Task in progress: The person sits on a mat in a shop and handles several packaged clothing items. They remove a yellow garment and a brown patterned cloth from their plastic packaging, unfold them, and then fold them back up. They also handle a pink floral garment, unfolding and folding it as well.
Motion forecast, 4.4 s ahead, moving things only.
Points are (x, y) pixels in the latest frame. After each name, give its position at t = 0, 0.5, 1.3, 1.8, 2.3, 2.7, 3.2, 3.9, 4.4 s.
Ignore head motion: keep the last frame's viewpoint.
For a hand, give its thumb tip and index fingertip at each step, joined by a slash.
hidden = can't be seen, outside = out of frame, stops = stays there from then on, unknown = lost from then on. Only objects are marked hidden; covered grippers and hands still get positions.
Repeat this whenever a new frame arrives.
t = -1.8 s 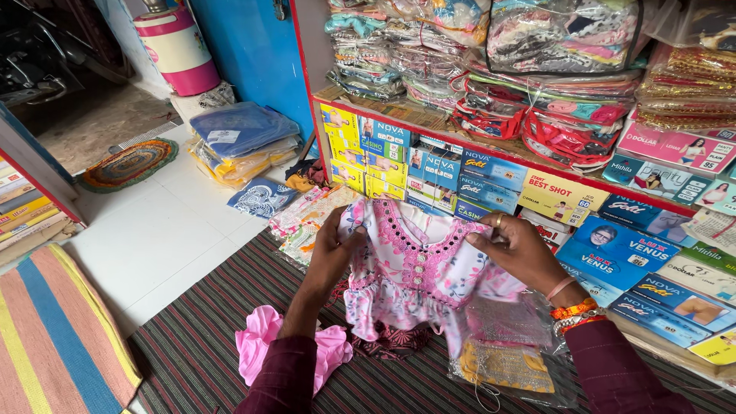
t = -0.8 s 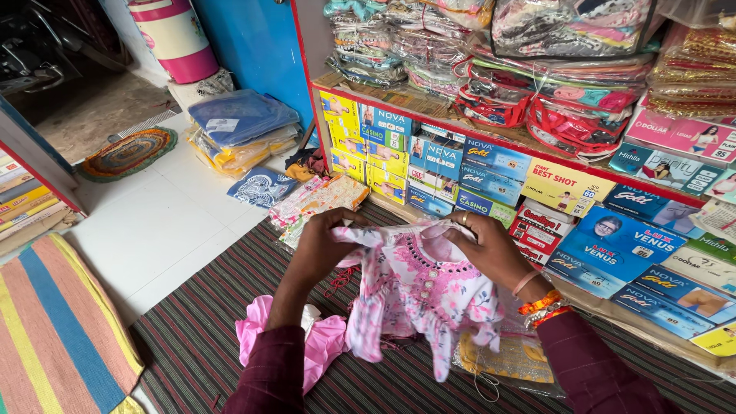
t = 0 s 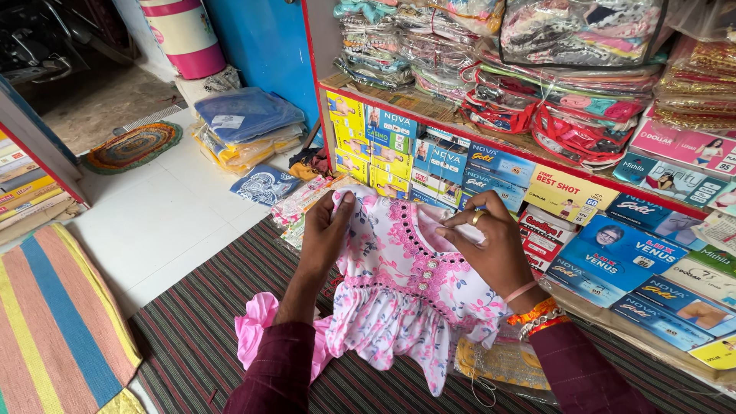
pink and white floral dress: (405, 282) (396, 268) (390, 287) (395, 272) (398, 279) (420, 283) (409, 290) (418, 289) (398, 271)
left hand: (349, 197)/(359, 204) (340, 198)/(341, 212) (339, 206)/(334, 204) (333, 202)/(329, 202) (333, 209)/(328, 204) (338, 222)/(342, 219) (376, 238)/(368, 223) (375, 244)/(368, 225) (344, 223)/(340, 205)
right hand: (440, 235)/(448, 226) (446, 248)/(455, 241) (444, 262)/(442, 246) (435, 249)/(440, 238) (443, 240)/(440, 215) (452, 241)/(442, 226) (460, 247)/(451, 224) (450, 243)/(453, 228) (460, 241)/(468, 230)

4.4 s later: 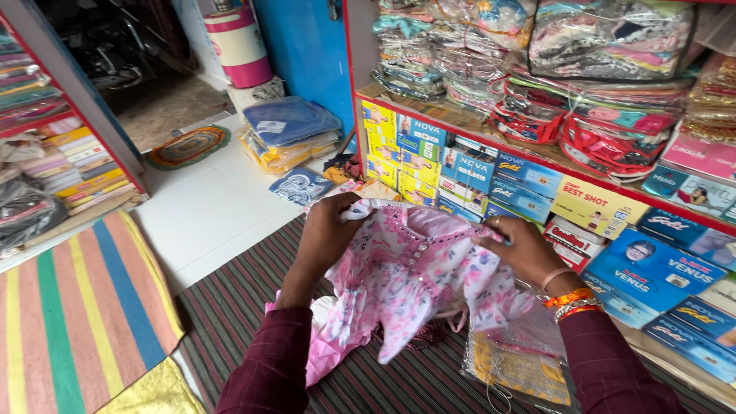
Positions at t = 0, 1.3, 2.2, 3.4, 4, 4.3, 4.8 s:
pink and white floral dress: (412, 267) (374, 255) (332, 297) (359, 311) (362, 319) (368, 318) (372, 317)
left hand: (365, 219)/(363, 203) (310, 220)/(305, 216) (353, 338)/(350, 340) (380, 343)/(353, 311) (354, 336)/(349, 314) (366, 290)/(364, 273) (367, 292)/(382, 277)
right hand: (472, 244)/(482, 235) (437, 210)/(441, 201) (387, 265)/(380, 258) (409, 330)/(397, 299) (406, 302)/(402, 291) (402, 292)/(414, 274) (421, 297)/(421, 286)

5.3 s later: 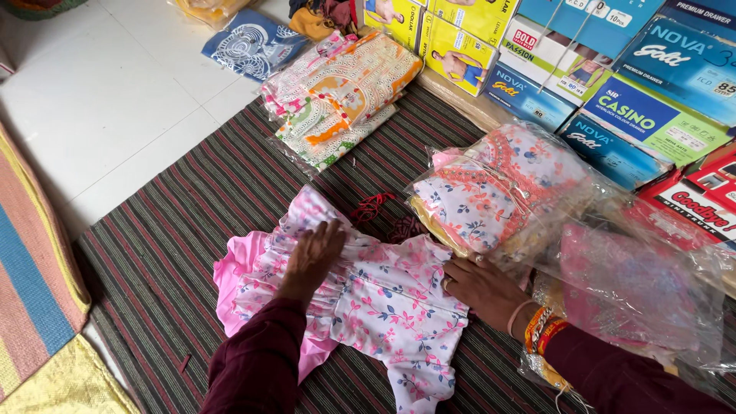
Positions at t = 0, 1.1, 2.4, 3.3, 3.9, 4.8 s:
pink and white floral dress: (362, 287) (347, 302) (349, 300) (359, 303) (355, 297) (349, 289)
left hand: (332, 244)/(343, 231) (313, 280)/(318, 261) (417, 362)/(409, 355) (382, 277)/(377, 276) (314, 312)/(327, 293) (274, 259)/(272, 256)
right hand: (460, 297)/(453, 291) (433, 311)/(433, 279) (464, 340)/(448, 322) (454, 314)/(436, 288) (435, 399)/(403, 356) (441, 322)/(442, 304)

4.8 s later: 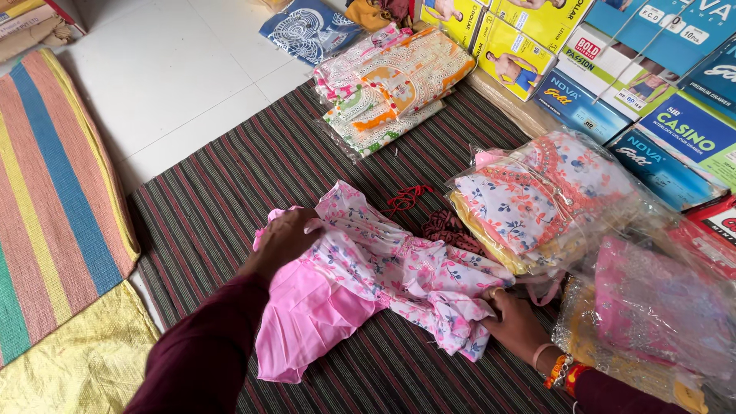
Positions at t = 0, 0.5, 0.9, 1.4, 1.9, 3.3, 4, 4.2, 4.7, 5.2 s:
pink and white floral dress: (391, 270) (399, 273) (404, 269) (405, 267) (406, 261) (406, 252) (401, 254) (409, 259) (389, 281) (389, 281)
plain pink pants with white lining: (301, 313) (301, 313) (301, 313) (301, 313) (301, 313) (301, 313) (301, 313) (301, 313) (301, 312) (249, 292)
left hand: (323, 232)/(320, 229) (330, 228)/(327, 223) (349, 209)/(345, 208) (373, 264)/(369, 247) (437, 316)/(423, 269) (425, 299)/(437, 281) (405, 311)/(421, 297) (381, 292)/(394, 277) (308, 285)/(255, 279) (231, 268)/(211, 267)
right hand: (478, 316)/(480, 299) (481, 341)/(475, 322) (488, 311)/(482, 289) (479, 338)/(471, 301) (489, 311)/(475, 289) (460, 351)/(446, 301) (440, 348)/(434, 298) (436, 357)/(417, 316) (431, 359)/(410, 317) (426, 357)/(406, 318)

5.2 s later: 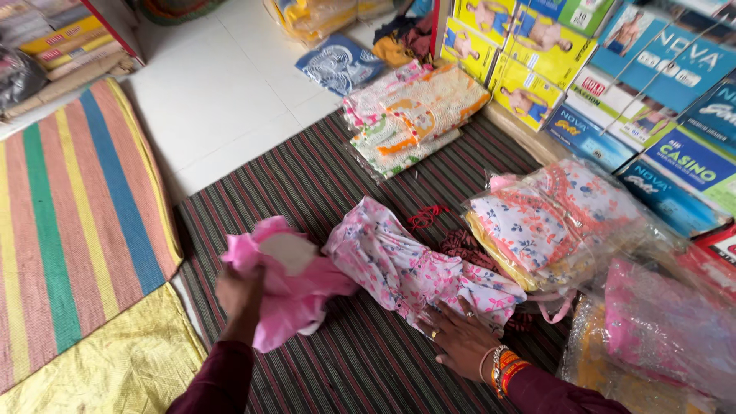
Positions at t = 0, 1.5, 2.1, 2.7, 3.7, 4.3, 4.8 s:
pink and white floral dress: (414, 273) (414, 273) (414, 273) (414, 273) (446, 338) outside outside
plain pink pants with white lining: (287, 282) hidden hidden hidden outside outside hidden

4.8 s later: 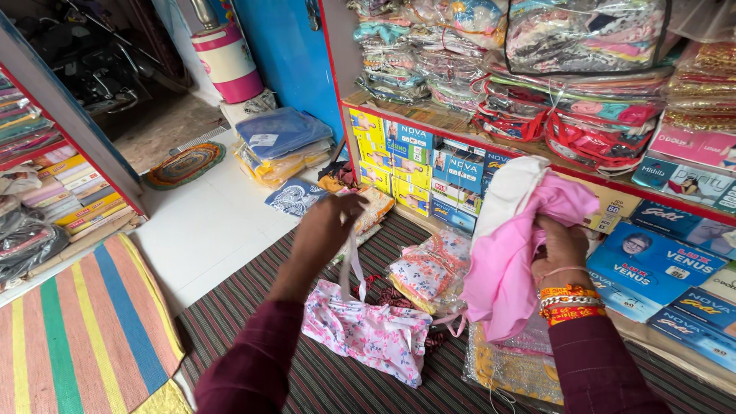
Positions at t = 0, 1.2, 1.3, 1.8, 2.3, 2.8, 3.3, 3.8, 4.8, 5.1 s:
pink and white floral dress: (366, 331) (287, 330) stops
plain pink pants with white lining: (517, 241) (434, 254) (424, 266) (422, 273) (367, 266) (429, 245) (384, 277) (394, 271) (414, 279) (412, 292)
left hand: (359, 214)/(365, 202) (429, 262)/(393, 205) (438, 269)/(395, 216) (397, 243)/(411, 235) (287, 235)/(308, 225) (304, 229)/(306, 223) (401, 264)/(392, 225) (358, 231)/(379, 237) (337, 238)/(319, 229) (386, 248)/(368, 240)
right hand: (536, 210)/(551, 198) (438, 235)/(437, 215) (430, 239)/(426, 216) (412, 262)/(411, 232) (445, 230)/(434, 221) (452, 211)/(449, 200) (395, 241)/(399, 226) (399, 237)/(404, 208) (429, 213)/(445, 206) (413, 221)/(430, 213)

